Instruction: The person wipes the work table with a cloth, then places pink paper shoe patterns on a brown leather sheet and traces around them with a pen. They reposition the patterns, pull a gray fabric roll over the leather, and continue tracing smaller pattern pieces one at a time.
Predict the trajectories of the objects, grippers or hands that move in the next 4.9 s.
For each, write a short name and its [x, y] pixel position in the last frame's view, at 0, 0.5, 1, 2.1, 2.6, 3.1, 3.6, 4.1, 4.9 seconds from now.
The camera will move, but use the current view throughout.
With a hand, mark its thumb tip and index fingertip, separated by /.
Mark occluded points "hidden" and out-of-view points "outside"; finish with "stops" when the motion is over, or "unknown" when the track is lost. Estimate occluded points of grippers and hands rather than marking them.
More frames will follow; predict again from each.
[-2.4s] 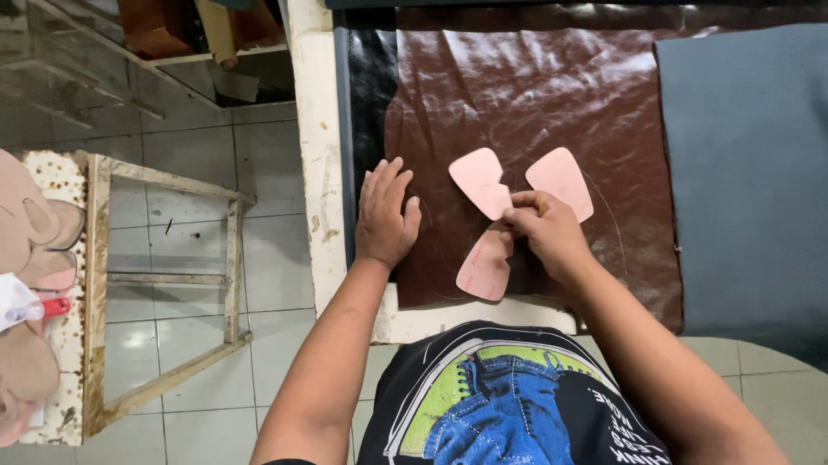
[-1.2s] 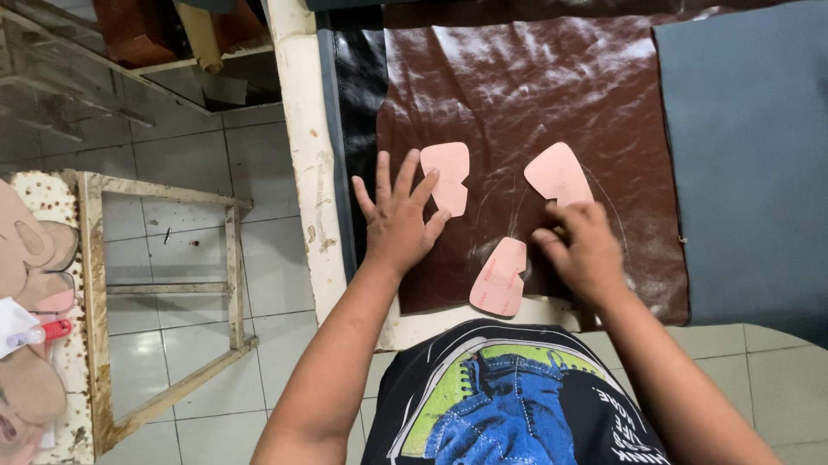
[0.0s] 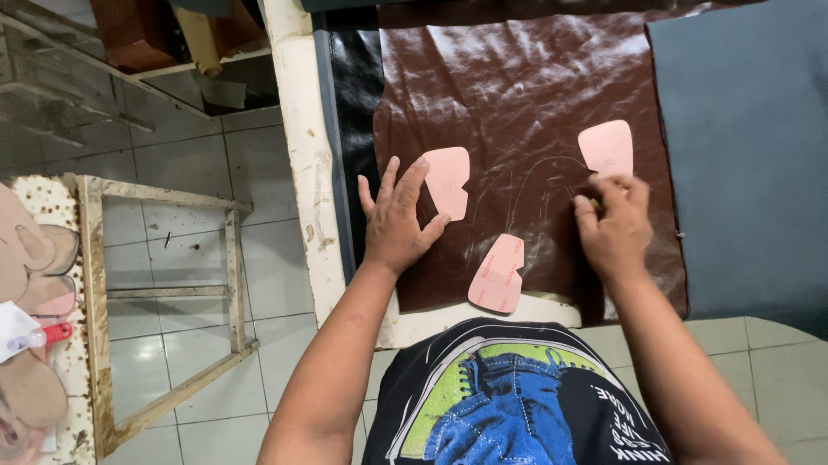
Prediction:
plain pink notched paper pattern: [448, 181] [447, 177] [469, 194] [492, 214] [492, 214] [488, 198] [448, 203] [460, 223] [467, 228]
pink notched paper pattern with printed back: [607, 154] [637, 180] [656, 208] [590, 221] [590, 221] [590, 221] [590, 221] [590, 221] [598, 214]
pink paper pattern with red print: [497, 275] [497, 275] [497, 275] [496, 259] [498, 258] [495, 277] stops
glossy brown leather sheet: [528, 161] [528, 161] [528, 161] [528, 161] [583, 161] [640, 161] [614, 171] [611, 172] [596, 161]
gray fabric roll: [744, 161] [744, 161] [744, 161] [816, 145] [704, 46] outside stops
thin gold pen: hidden hidden hidden hidden hidden hidden [716, 0] [680, 84] [626, 211]
left hand: [448, 219]/[427, 167] [444, 207]/[436, 177] [462, 221]/[445, 186] [481, 253]/[460, 215] [478, 254]/[455, 213] [433, 194]/[386, 170] [404, 203]/[368, 195] [392, 219]/[382, 216] [371, 203]/[348, 199]
right hand: [581, 200]/[594, 183] [620, 205]/[641, 200] [646, 221]/[663, 221] [773, 202]/[777, 193] unknown

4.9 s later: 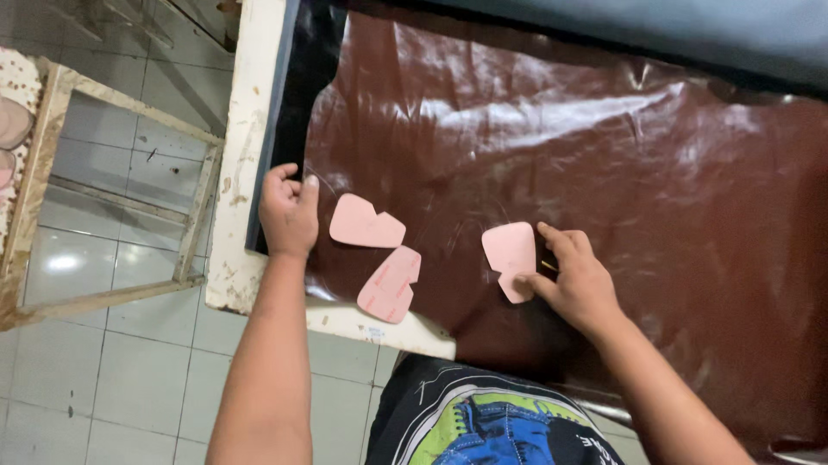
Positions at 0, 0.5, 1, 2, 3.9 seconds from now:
pink paper pattern with red print: [389, 285] [389, 285] [393, 274] [377, 274] [378, 270]
thin gold pen: [550, 266] [551, 249] [662, 260] [663, 255] hidden
left hand: [313, 178]/[295, 167] [333, 193]/[294, 166] [391, 256]/[366, 214] [453, 296]/[450, 262] [488, 266]/[474, 215]
right hand: [526, 273]/[547, 221] [530, 260]/[549, 213] [642, 251]/[701, 226] [640, 245]/[697, 221] [704, 16]/outside

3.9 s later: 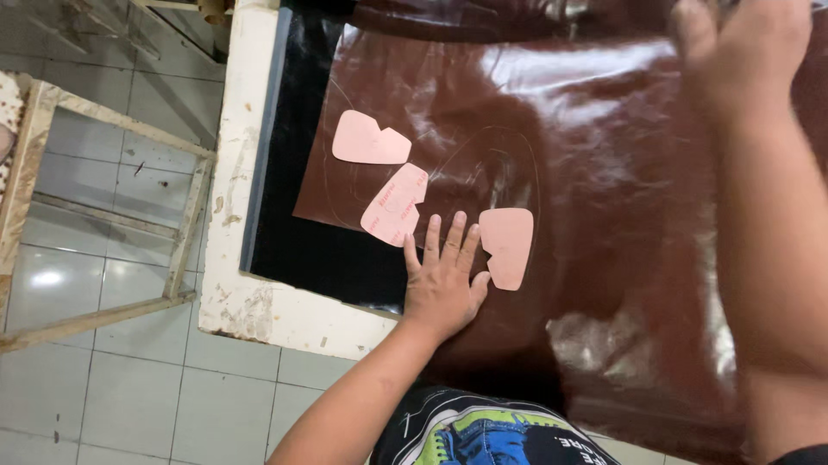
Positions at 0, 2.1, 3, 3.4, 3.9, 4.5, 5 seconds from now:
plain pink notched paper pattern: [369, 139] [369, 139] [369, 139] [385, 221] [388, 267] stops
pink notched paper pattern with printed back: [506, 245] [506, 245] [506, 245] [495, 276] [402, 162] [351, 132] [347, 108]
glossy brown leather sheet: [569, 213] [585, 204] [559, 218] stops
left hand: [487, 279]/[472, 228] [486, 303]/[478, 252] [375, 275]/[371, 227] [374, 249]/[374, 207] [375, 249]/[378, 223] [363, 177]/[359, 138] [362, 160]/[359, 125]
right hand: [696, 29]/[722, 6] [780, 248]/[813, 247] [552, 331]/[579, 310] [525, 301]/[539, 296] [444, 192]/[459, 175] [403, 178]/[413, 144] [393, 152]/[407, 119]

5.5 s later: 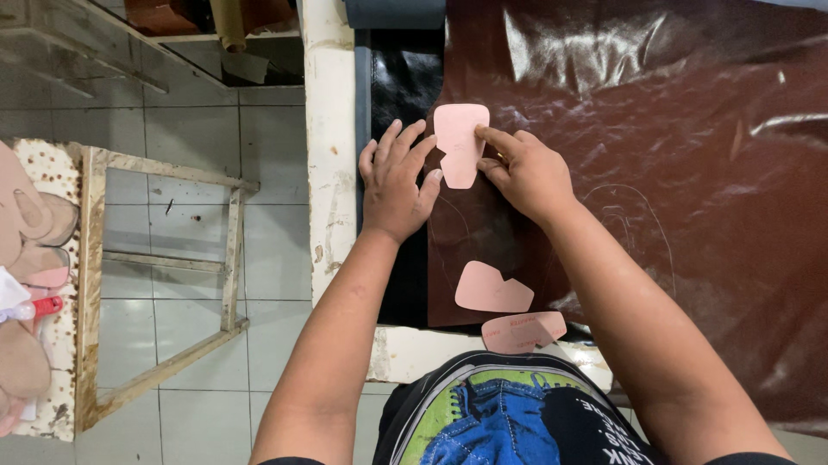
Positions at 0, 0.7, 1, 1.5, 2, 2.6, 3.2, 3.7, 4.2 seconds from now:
pink notched paper pattern with printed back: [461, 143] [461, 144] [461, 144] [461, 144] [460, 145] [478, 118] [451, 143] stops
left hand: [437, 176]/[434, 140] [443, 177]/[442, 139] [444, 175]/[433, 124] [445, 175]/[427, 122] [440, 177]/[426, 126] [438, 173]/[421, 122] [426, 172]/[430, 146] [417, 167]/[431, 144] [425, 170]/[429, 149]
right hand: [482, 164]/[482, 129] [489, 168]/[495, 129] [490, 163]/[491, 127] [484, 172]/[492, 130] [484, 170]/[493, 131] [500, 124]/[504, 114] [481, 167]/[480, 143] stops

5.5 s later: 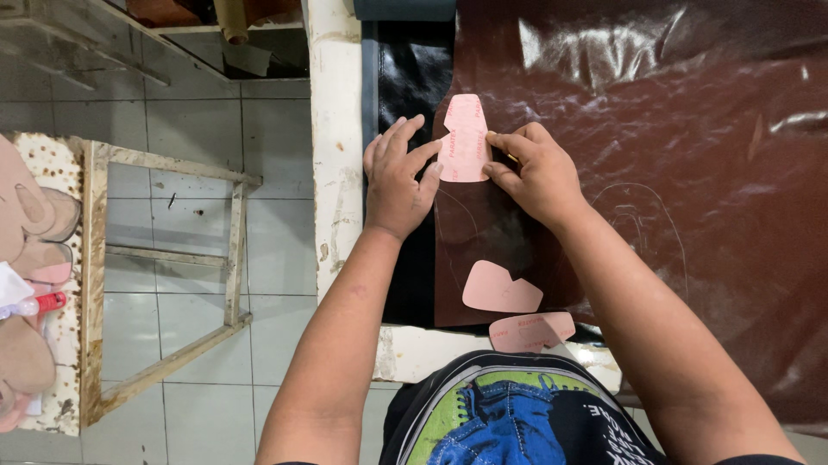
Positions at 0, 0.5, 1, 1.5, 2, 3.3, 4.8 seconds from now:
plain pink notched paper pattern: [499, 289] [499, 289] [498, 291] [490, 162] [462, 141] stops
pink notched paper pattern with printed back: [463, 139] [465, 144] [463, 143] [390, 146] [380, 137] stops
left hand: [438, 167]/[439, 147] [439, 171]/[445, 152] [464, 187]/[444, 148] [405, 182]/[380, 157] [437, 168]/[438, 146] [429, 173]/[436, 157] [442, 172]/[443, 159]
right hand: [487, 170]/[491, 136] [490, 176]/[496, 142] [497, 292]/[493, 260] [516, 185]/[481, 155] [480, 170]/[484, 139] stops

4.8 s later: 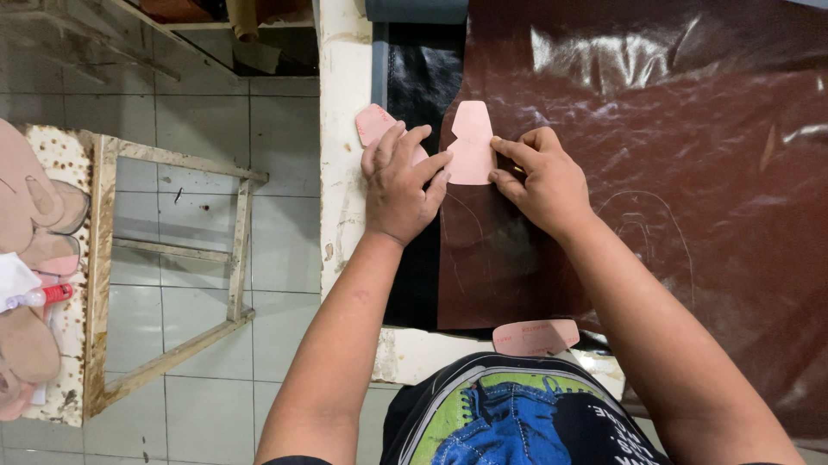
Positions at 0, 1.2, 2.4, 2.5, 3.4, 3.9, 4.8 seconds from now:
thin gold pen: hidden hidden hidden hidden [494, 107] [505, 178] hidden
left hand: [449, 173]/[451, 161] [510, 205]/[504, 168] [498, 167]/[476, 138] [495, 165]/[479, 142] [465, 156]/[472, 149] [463, 172]/[474, 143] [462, 178]/[464, 136]
right hand: [492, 177]/[496, 141] [445, 166]/[451, 159] [451, 111]/[458, 111] [452, 104]/[460, 100] [499, 101]/[507, 95] [513, 180]/[514, 172] [496, 153]/[496, 151]

